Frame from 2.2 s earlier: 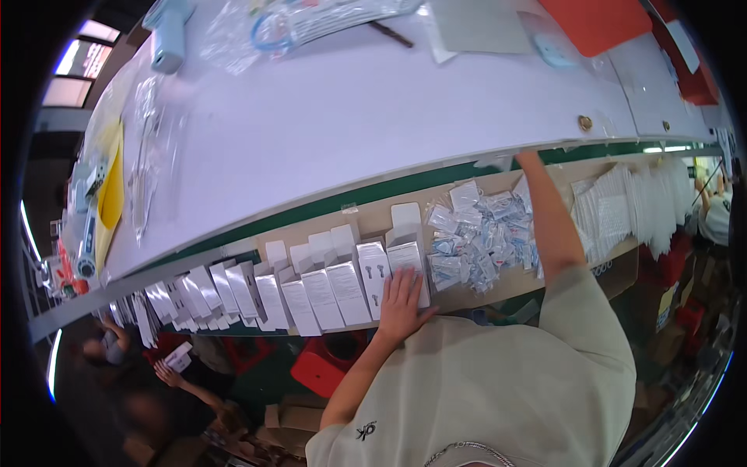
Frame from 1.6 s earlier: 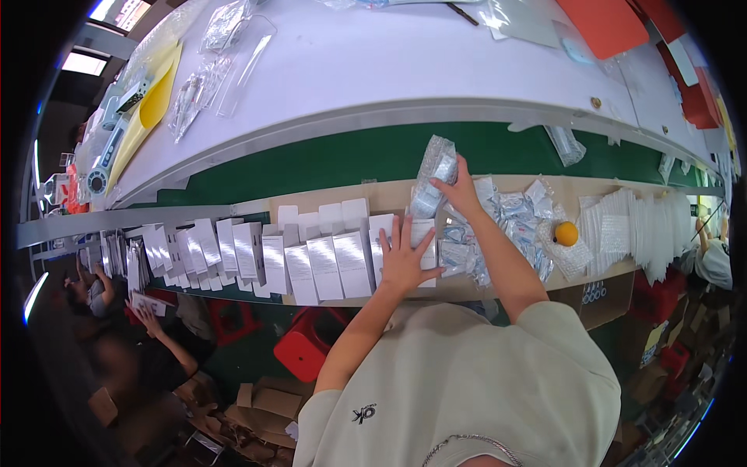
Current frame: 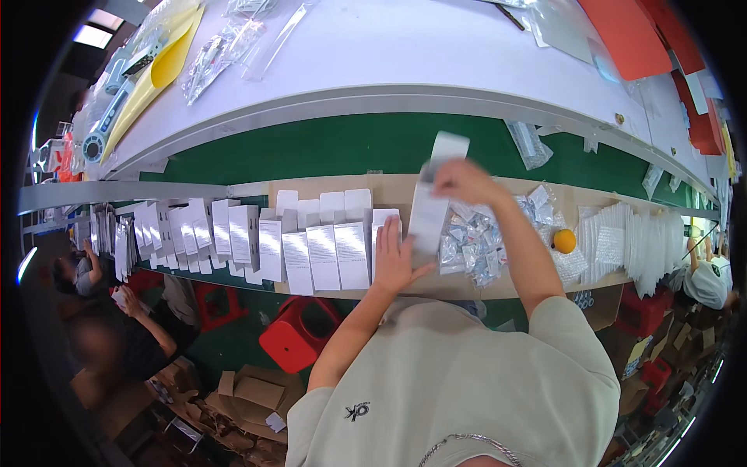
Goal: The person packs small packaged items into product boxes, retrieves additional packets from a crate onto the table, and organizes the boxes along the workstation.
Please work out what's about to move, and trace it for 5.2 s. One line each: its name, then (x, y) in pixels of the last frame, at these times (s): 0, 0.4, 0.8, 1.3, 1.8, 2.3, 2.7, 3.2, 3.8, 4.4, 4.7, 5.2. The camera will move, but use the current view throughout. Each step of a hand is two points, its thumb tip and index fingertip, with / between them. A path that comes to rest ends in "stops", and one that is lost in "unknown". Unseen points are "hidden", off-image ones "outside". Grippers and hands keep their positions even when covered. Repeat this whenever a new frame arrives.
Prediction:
white product box: (384, 237) (414, 245) (406, 223) (412, 225) (414, 234) (409, 239) (409, 238) (408, 238) hidden hidden hidden hidden
white product box: (353, 251) (353, 251) (353, 251) (353, 251) (353, 251) (353, 251) (353, 251) (353, 251) (359, 243) (382, 243) stops
bubble-wrapped blue item: (529, 144) (519, 149) (509, 154) (499, 159) (434, 198) (414, 213) (414, 213) hidden hidden hidden hidden hidden
bubble-wrapped blue item: hidden hidden hidden hidden (637, 175) (637, 175) (637, 175) (637, 175) (637, 175) (434, 167) (414, 213) hidden
small clear packet: hidden hidden hidden hidden hidden (463, 199) (440, 206) (406, 222) hidden hidden hidden hidden
left hand: (429, 262)/(417, 228) (413, 260)/(393, 226) (412, 252)/(400, 220) (421, 258)/(421, 227) (419, 256)/(425, 226) (419, 256)/(421, 226) (419, 256)/(422, 226) (420, 253)/(405, 226) (378, 259)/(360, 234) (393, 267)/(391, 240) (390, 261)/(382, 225) (390, 260)/(386, 225)
right hand: (432, 195)/(443, 192) (471, 83)/(473, 70) (440, 102)/(445, 88) (488, 138)/(496, 125) (448, 193)/(439, 183) (457, 222)/(452, 214) (439, 204)/(445, 196) (413, 232)/(416, 226) (416, 103)/(415, 91) (447, 199)/(454, 176) (442, 217)/(428, 202) (423, 222)/(414, 204)

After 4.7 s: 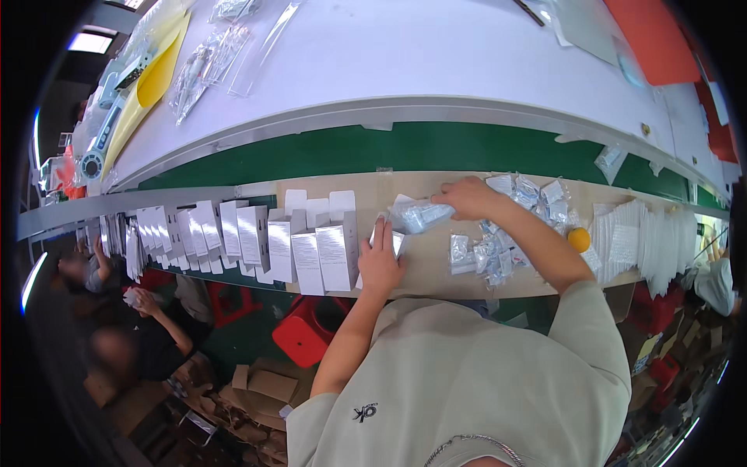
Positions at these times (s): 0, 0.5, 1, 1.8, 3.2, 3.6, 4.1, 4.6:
white product box: (384, 248) (388, 247) (389, 248) (399, 160) hidden hidden hidden hidden
white product box: (335, 256) (335, 256) (335, 256) (335, 256) (375, 244) (381, 244) (377, 247) (372, 249)
bubble-wrapped blue item: (610, 162) (610, 162) (610, 162) (610, 162) (396, 218) hidden hidden hidden
small clear packet: hidden (474, 194) (446, 200) hidden hidden hidden hidden hidden
small clear packet: hidden hidden hidden hidden hidden (500, 184) (442, 193) (385, 214)
left hand: (398, 262)/(389, 226) (398, 260)/(392, 226) (399, 260)/(387, 227) (363, 247)/(329, 229) (389, 253)/(390, 226) (388, 258)/(382, 229) stops
right hand: (449, 215)/(434, 200) (431, 221)/(420, 203) (440, 202)/(445, 187) (413, 156)/(411, 145) (411, 199)/(393, 198) (448, 194)/(440, 169) (447, 193)/(447, 172) (392, 226)/(390, 220)

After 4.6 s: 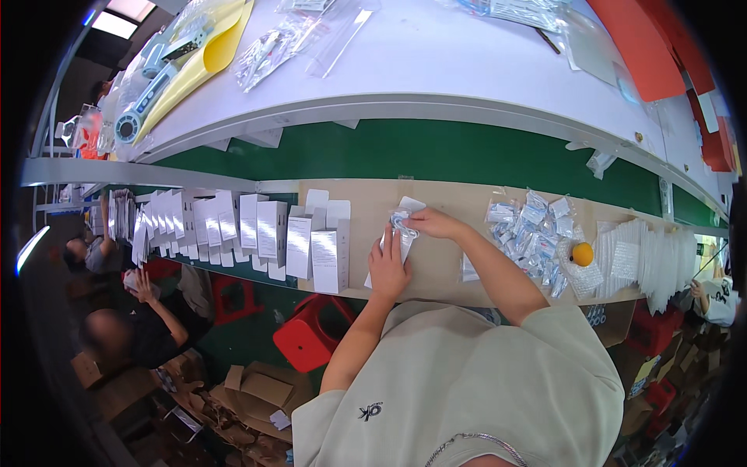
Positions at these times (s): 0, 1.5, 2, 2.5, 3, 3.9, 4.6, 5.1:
white product box: (393, 248) hidden hidden (259, 118) stops
white product box: (328, 259) (387, 253) (378, 257) (385, 257) (385, 253) hidden hidden hidden
white product box: (299, 245) (299, 245) (299, 245) (299, 245) (299, 245) (312, 232) (369, 259) (371, 255)
bubble-wrapped blue item: (601, 162) hidden (427, 226) (405, 239) hidden hidden hidden hidden
bubble-wrapped blue item: hidden hidden hidden (642, 190) (642, 190) (642, 190) (542, 185) (459, 186)
left hand: (403, 262)/(395, 231) (392, 268)/(402, 242) (389, 263)/(411, 243) (390, 262)/(415, 246) (392, 263)/(416, 244) (320, 246)/(302, 220) (387, 267)/(391, 242) (381, 258)/(400, 237)
right hand: (407, 233)/(406, 228) (540, 161)/(543, 149) (456, 241)/(450, 220) (439, 233)/(440, 219) (428, 217)/(434, 211) (436, 106)/(433, 91) (583, 178)/(584, 173) (471, 217)/(479, 198)

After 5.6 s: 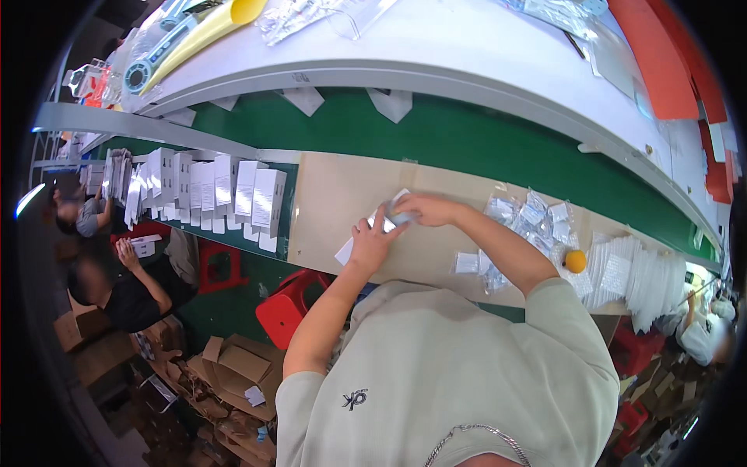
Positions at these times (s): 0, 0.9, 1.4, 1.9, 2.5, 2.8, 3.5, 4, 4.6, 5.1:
white product box: (368, 233) (368, 238) (445, 112) (434, 96) stops
white product box: (267, 200) (267, 200) (267, 200) (267, 200) (267, 200) (268, 220) (288, 248) (329, 265) (325, 233) (321, 231)
white product box: hidden hidden (243, 200) (243, 200) (243, 200) (243, 200) (270, 231) (369, 252) (388, 260) (386, 257)
white product box: hidden hidden (222, 186) (222, 186) (222, 186) (222, 186) (255, 184) (372, 176) (417, 245) (422, 252)
white product box: hidden hidden (203, 195) (203, 195) (203, 195) (203, 195) (226, 205) (321, 183) (385, 198) (393, 197)
white product box: hidden hidden (192, 191) (192, 191) (192, 191) (195, 204) (208, 221) (274, 201) (365, 158) (413, 171)
small clear packet: (467, 263) (384, 220) hidden hidden hidden hidden hidden hidden hidden hidden
left hand: (378, 240)/(404, 226) (379, 245)/(385, 219) (345, 250)/(320, 233) (317, 216)/(320, 215) (298, 221)/(307, 211) (285, 226)/(294, 215) (301, 255)/(310, 246) (326, 260)/(328, 259) (321, 215)/(308, 213) (337, 235)/(300, 220)
right hand: (417, 218)/(401, 213) (392, 214)/(395, 205) (454, 113)/(455, 116) (291, 190)/(276, 177) (201, 187)/(204, 160) (208, 198)/(206, 175) (223, 226)/(221, 204) (290, 203)/(301, 179) (380, 157)/(406, 153) (401, 203)/(428, 158)

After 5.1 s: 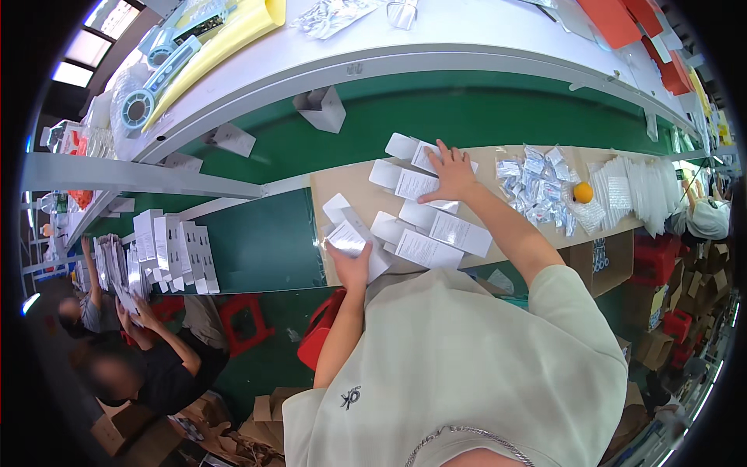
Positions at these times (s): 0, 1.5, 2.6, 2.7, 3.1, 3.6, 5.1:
white product box: (356, 243) (341, 228) hidden hidden hidden hidden hidden
handful of small clear packets: hidden hidden (487, 339) (486, 342) (496, 345) (526, 341) hidden
left hand: (370, 243)/(326, 242) (362, 248)/(319, 215) (431, 226)/(442, 209) (427, 230)/(439, 216) (412, 239)/(419, 231) (434, 250)/(442, 241) (438, 265)/(447, 256)
right hand: (421, 193)/(432, 145) (415, 233)/(450, 202) (482, 331)/(503, 332) (482, 336)/(500, 334) (494, 353)/(504, 351) (524, 349)/(534, 347) (465, 319)/(485, 336)

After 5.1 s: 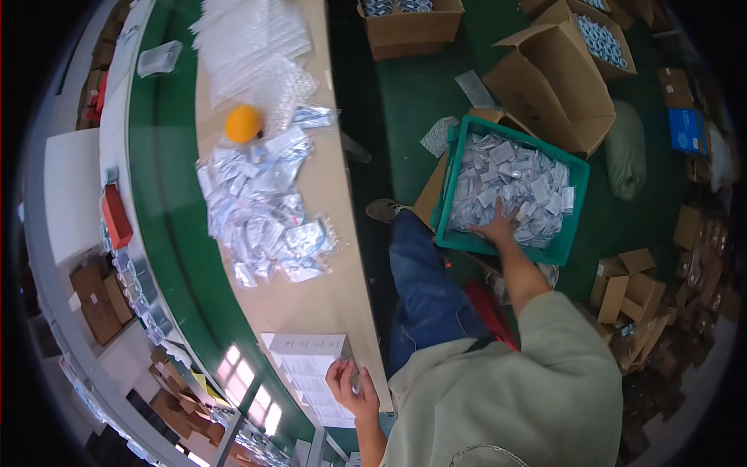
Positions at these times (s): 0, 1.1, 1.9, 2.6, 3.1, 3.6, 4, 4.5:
bubble-wrapped blue item: (160, 58) (160, 58) (160, 58) (160, 58) (188, 97) (208, 122) (220, 136) (272, 325)
handful of small clear packets: (496, 210) (553, 196) (418, 204) (308, 247) (306, 232) (327, 237) stops
left hand: (360, 369)/(350, 363) (368, 387)/(360, 383) (376, 346)/(365, 338) (310, 281)/(292, 288) (257, 247)/(236, 249) (266, 253)/(242, 253) (325, 329)/(298, 346) (331, 322)/(302, 334)
right hand: (472, 226)/(501, 195) (559, 196)/(565, 184) (433, 222)/(422, 189) (306, 258)/(271, 238) (280, 219)/(274, 224) (224, 127)/(221, 125) (201, 165)/(192, 159) (261, 303)/(257, 312)

